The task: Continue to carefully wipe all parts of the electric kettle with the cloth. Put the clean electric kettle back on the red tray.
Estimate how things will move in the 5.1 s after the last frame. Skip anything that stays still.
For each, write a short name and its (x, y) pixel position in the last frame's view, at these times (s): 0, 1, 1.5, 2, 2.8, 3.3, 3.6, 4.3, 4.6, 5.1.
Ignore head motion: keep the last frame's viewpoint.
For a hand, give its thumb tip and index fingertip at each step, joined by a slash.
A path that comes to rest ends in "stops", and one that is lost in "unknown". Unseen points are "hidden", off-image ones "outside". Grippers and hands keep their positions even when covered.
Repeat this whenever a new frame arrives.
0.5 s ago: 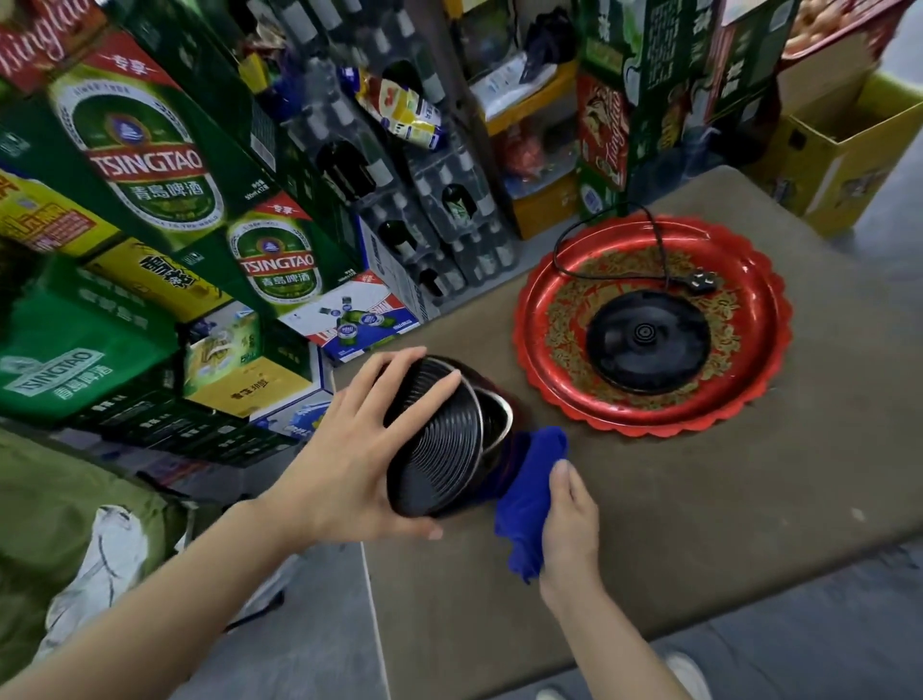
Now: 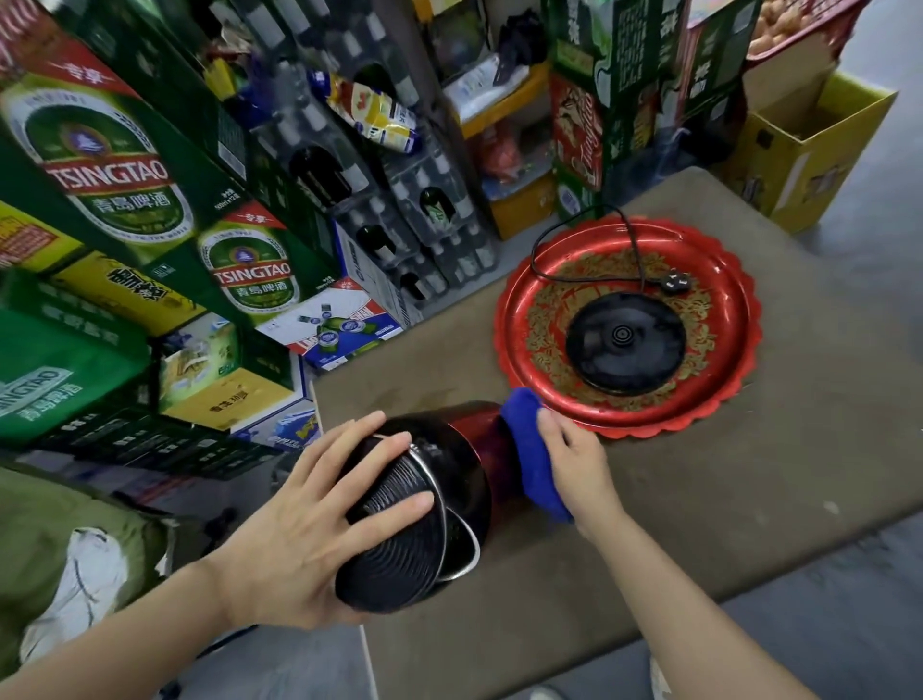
red and black electric kettle: (430, 498) (424, 409) (429, 400) (414, 413) (417, 412) (421, 418) (424, 376) (618, 271) (631, 271) (621, 267)
blue cloth: (531, 450) (456, 341) (477, 500) (444, 523) (594, 512) (703, 479) (736, 509) stops
left hand: (410, 594)/(435, 477) (426, 473)/(413, 334) (482, 419)/(410, 303) (386, 440)/(376, 347) (358, 449)/(330, 409) (350, 423)/(339, 409) (329, 385)/(320, 368) (573, 277)/(533, 245) (598, 278)/(548, 242) (589, 272)/(548, 226)
right hand: (539, 408)/(523, 429) (449, 315)/(446, 314) (502, 470)/(515, 441) (447, 544)/(454, 494) (631, 584)/(582, 526) (671, 505)/(703, 455) (544, 449)/(574, 373) (635, 326)/(717, 225) (647, 326)/(732, 220) (642, 315)/(723, 208)

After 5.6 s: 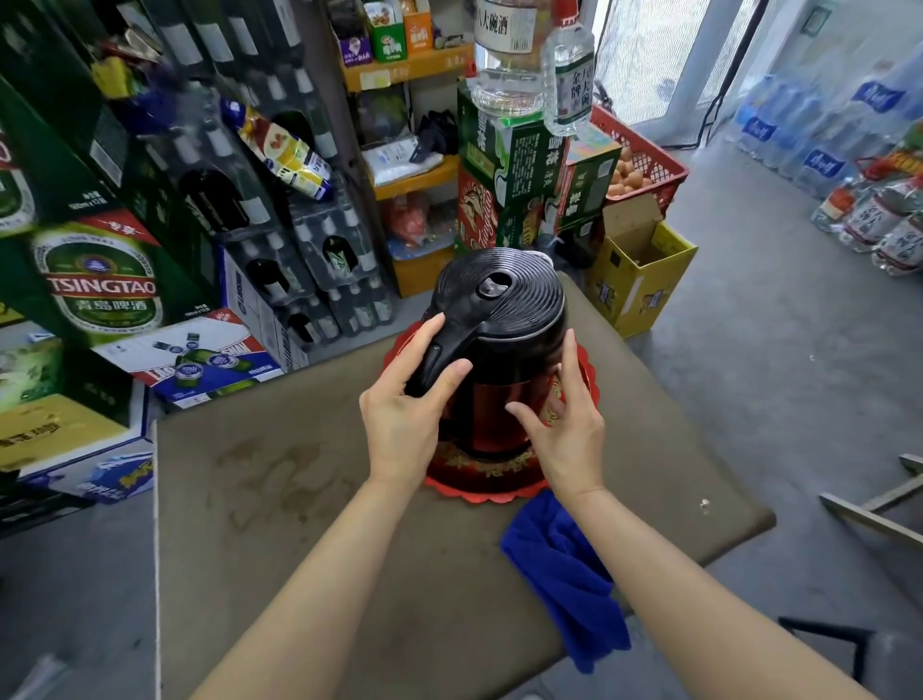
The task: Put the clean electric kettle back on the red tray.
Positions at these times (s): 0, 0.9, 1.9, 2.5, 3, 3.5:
red and black electric kettle: (495, 351) (497, 353) (489, 365) (390, 380) (284, 395) (260, 403)
round red tray: (490, 455) (490, 455) (492, 424) (396, 438) (294, 457) (278, 460)
left hand: (464, 364)/(436, 315) (469, 381)/(453, 319) (400, 437)/(368, 412) (310, 475)/(287, 443) (204, 534)/(180, 479) (179, 510)/(173, 493)
right hand: (508, 401)/(574, 330) (497, 397)/(575, 316) (576, 417)/(583, 404) (483, 428)/(494, 385) (394, 433)/(393, 395) (370, 449)/(376, 405)

